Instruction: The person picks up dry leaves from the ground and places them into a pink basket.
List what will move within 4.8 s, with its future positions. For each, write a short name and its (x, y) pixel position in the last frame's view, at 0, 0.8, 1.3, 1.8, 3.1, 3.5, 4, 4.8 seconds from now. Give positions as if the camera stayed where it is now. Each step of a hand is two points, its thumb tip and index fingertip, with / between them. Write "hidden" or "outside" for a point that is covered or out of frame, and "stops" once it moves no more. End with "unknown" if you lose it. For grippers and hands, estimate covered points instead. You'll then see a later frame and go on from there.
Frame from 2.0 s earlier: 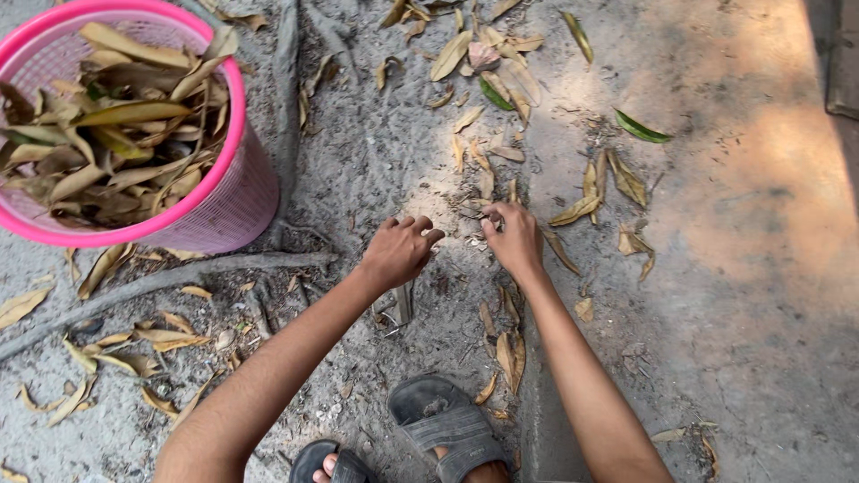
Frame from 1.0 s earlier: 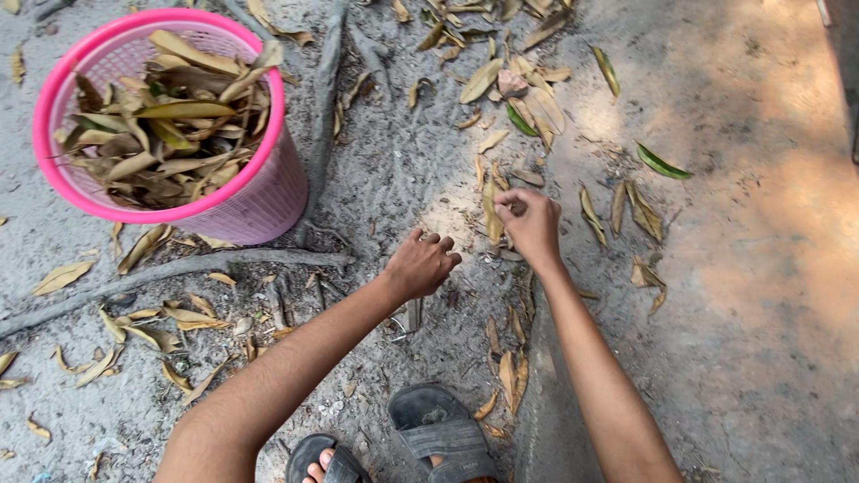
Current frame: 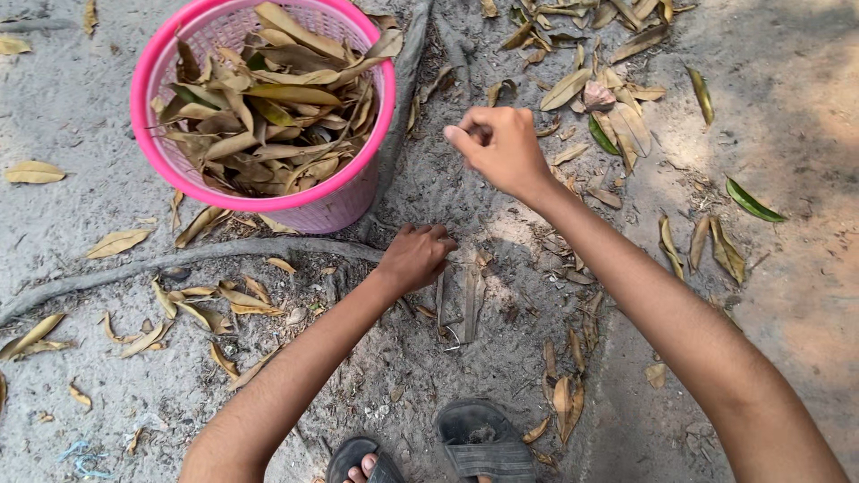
small orange leaf: hidden (548, 186) (529, 81) (278, 86) hidden hidden hidden hidden
small tan leaf: (604, 197) (604, 197) (604, 197) (604, 197) (590, 198) (568, 159) hidden hidden
pale beige leaf: hidden hidden hidden (582, 227) (582, 227) hidden hidden (564, 240)
left hand: (442, 264)/(449, 251) (475, 254)/(488, 238) (465, 254)/(477, 237) (469, 250)/(480, 231) (502, 247)/(514, 228) (493, 243)/(506, 227) (474, 241)/(488, 222) (486, 272)/(498, 262)
right hand: (452, 129)/(459, 142) (544, 212)/(542, 201) (514, 112)/(524, 106) (325, 99)/(322, 78) (587, 213)/(588, 211) (551, 178)/(551, 171) (296, 134)/(298, 76) (562, 279)/(560, 263)

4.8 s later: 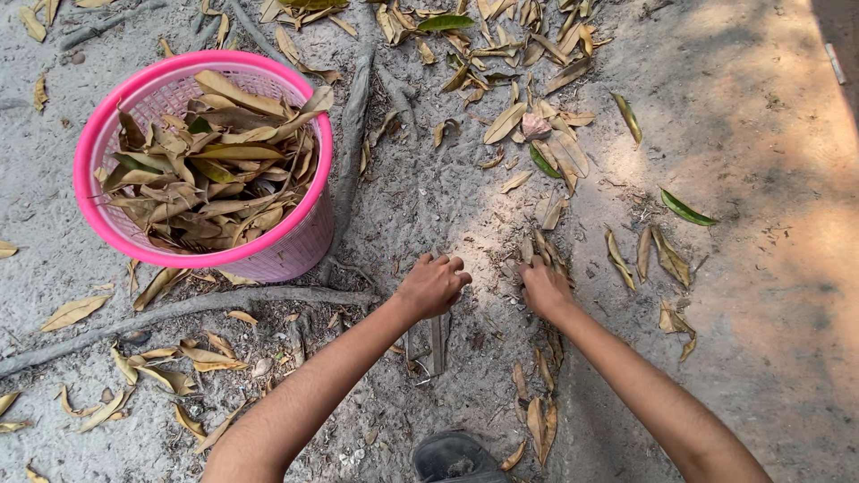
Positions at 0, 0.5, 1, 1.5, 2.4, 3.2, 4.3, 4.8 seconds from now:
pale beige leaf: (528, 252) (465, 172) (228, 139) (244, 124) stops
curled brown leaf: (548, 250) hidden hidden hidden (536, 221) hidden hidden hidden
left hand: (453, 292)/(463, 281) (443, 291)/(450, 279) (429, 287)/(439, 274) (437, 287)/(455, 271) (450, 298)/(464, 284) (437, 295)/(451, 278) (451, 324)/(472, 321) (454, 331)/(472, 329)
right hand: (530, 291)/(527, 275) (464, 190)/(477, 180) (230, 123)/(225, 94) (484, 225)/(490, 224) (576, 244)/(564, 236) (280, 86)/(288, 95) (540, 353)/(536, 350) (538, 390)/(530, 391)

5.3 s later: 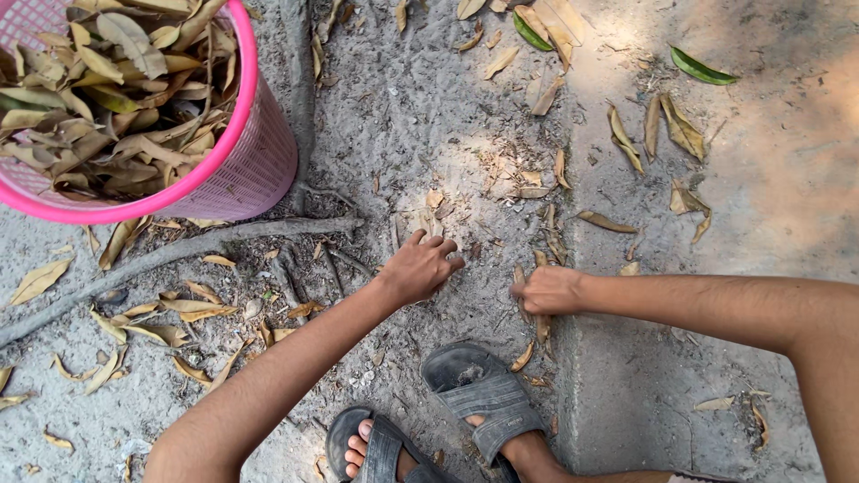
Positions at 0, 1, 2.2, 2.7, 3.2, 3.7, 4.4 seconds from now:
orange-brown dry leaf: (541, 322) (440, 180) hidden hidden hidden hidden hidden
narrow curled tan leaf: (560, 168) (560, 168) (560, 168) (560, 168) (560, 168) (560, 168) (135, 13)
left hand: (441, 266)/(457, 261) (454, 219)/(442, 201) (434, 218)/(438, 211) (429, 249)/(441, 225) (452, 261)/(462, 249) (437, 262)/(454, 250) (429, 262)/(438, 248)
right hand: (539, 307)/(552, 298) (471, 195)/(474, 196) (148, 12)/outside (507, 226)/(484, 199) (553, 236)/(511, 214) (560, 238)/(523, 211) outside

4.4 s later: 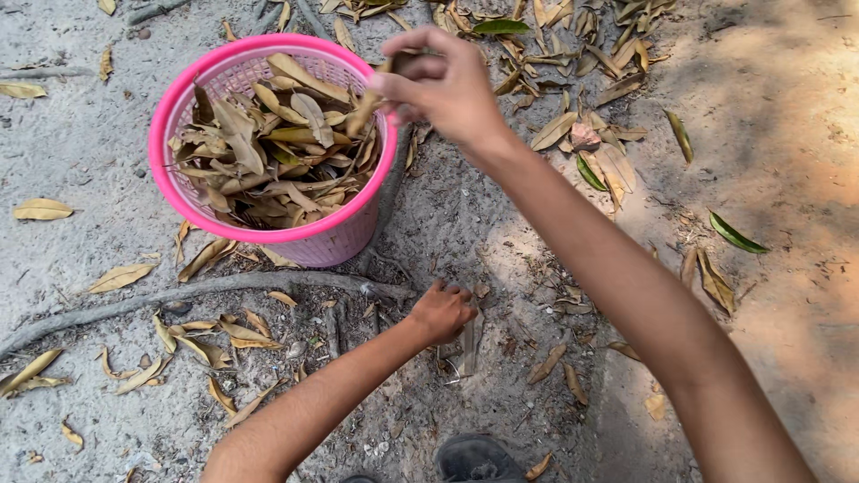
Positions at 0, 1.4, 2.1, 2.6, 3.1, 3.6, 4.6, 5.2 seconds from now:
dark brown long leaf: (624, 350) (624, 350) (627, 317) (282, 122) stops
slender tan leaf: hidden (589, 272) (589, 272) (589, 272) (580, 273) (444, 125) (313, 146) (313, 146)
left hand: (457, 330)/(467, 319) (520, 309)/(537, 301) (489, 313)/(504, 303) (472, 308)/(482, 302) (469, 311)/(478, 306) (445, 306)/(451, 300) (447, 323)/(457, 311) (466, 339)/(474, 336)
right hand: (378, 81)/(385, 55) (617, 283)/(621, 280) (591, 326)/(600, 316) (582, 266)/(581, 257) (589, 275)/(589, 279) (471, 132)/(474, 130) (494, 300)/(505, 292) (566, 360)/(550, 349)

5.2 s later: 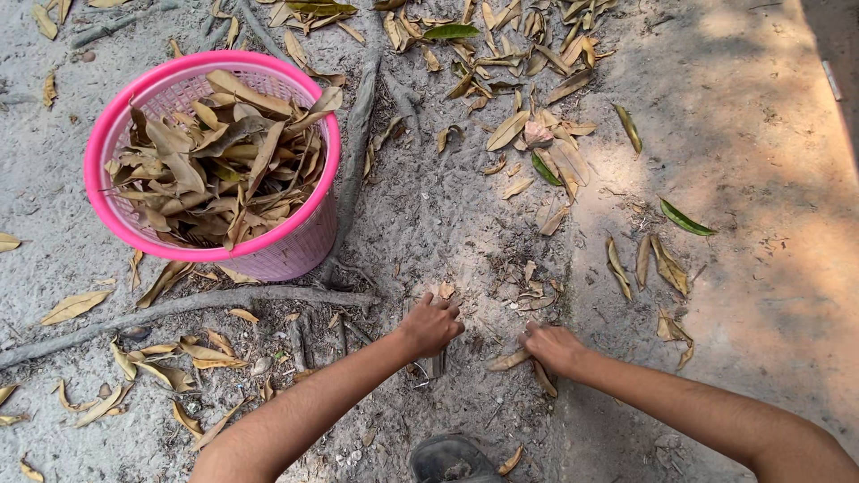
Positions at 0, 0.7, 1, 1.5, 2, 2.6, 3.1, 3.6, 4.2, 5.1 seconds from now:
small bunch of brown leaves: (545, 380) (545, 380) (545, 380) (545, 380) (545, 380) (545, 380) (545, 380) (529, 341) (513, 321) (514, 280)
left hand: (446, 334)/(454, 331) (442, 338)/(452, 329) (437, 332)/(446, 327) (423, 321)/(436, 315) (414, 322)/(429, 316) (434, 321)/(450, 318) (424, 323)/(438, 323) stops
right hand: (545, 347)/(529, 338) (511, 315)/(500, 319) (433, 170)/(427, 171) (287, 131)/(279, 110) (512, 325)/(512, 316) (530, 330)/(517, 330) (531, 347)/(550, 338) (538, 347)/(546, 336) (516, 320)/(518, 313) (516, 285)/(519, 288)

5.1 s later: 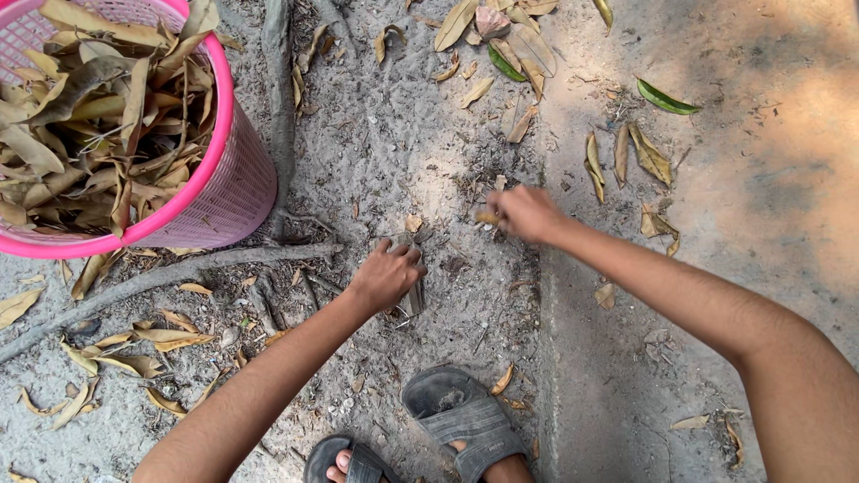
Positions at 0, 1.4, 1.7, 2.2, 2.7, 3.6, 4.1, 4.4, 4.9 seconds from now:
small bunch of brown leaves: (490, 217) (510, 210) (501, 204) (88, 16) hidden hidden hidden hidden hidden
left hand: (400, 276)/(418, 270) (402, 274)/(419, 269) (403, 268)/(418, 267) (412, 264)/(426, 256) (404, 268)/(422, 250) (457, 212)/(458, 208) (451, 208)/(454, 202) (447, 212)/(444, 208) (441, 211)/(442, 207)
right hand: (500, 218)/(503, 221) (529, 215)/(523, 203) (530, 207)/(531, 205) (251, 19)/outside unknown

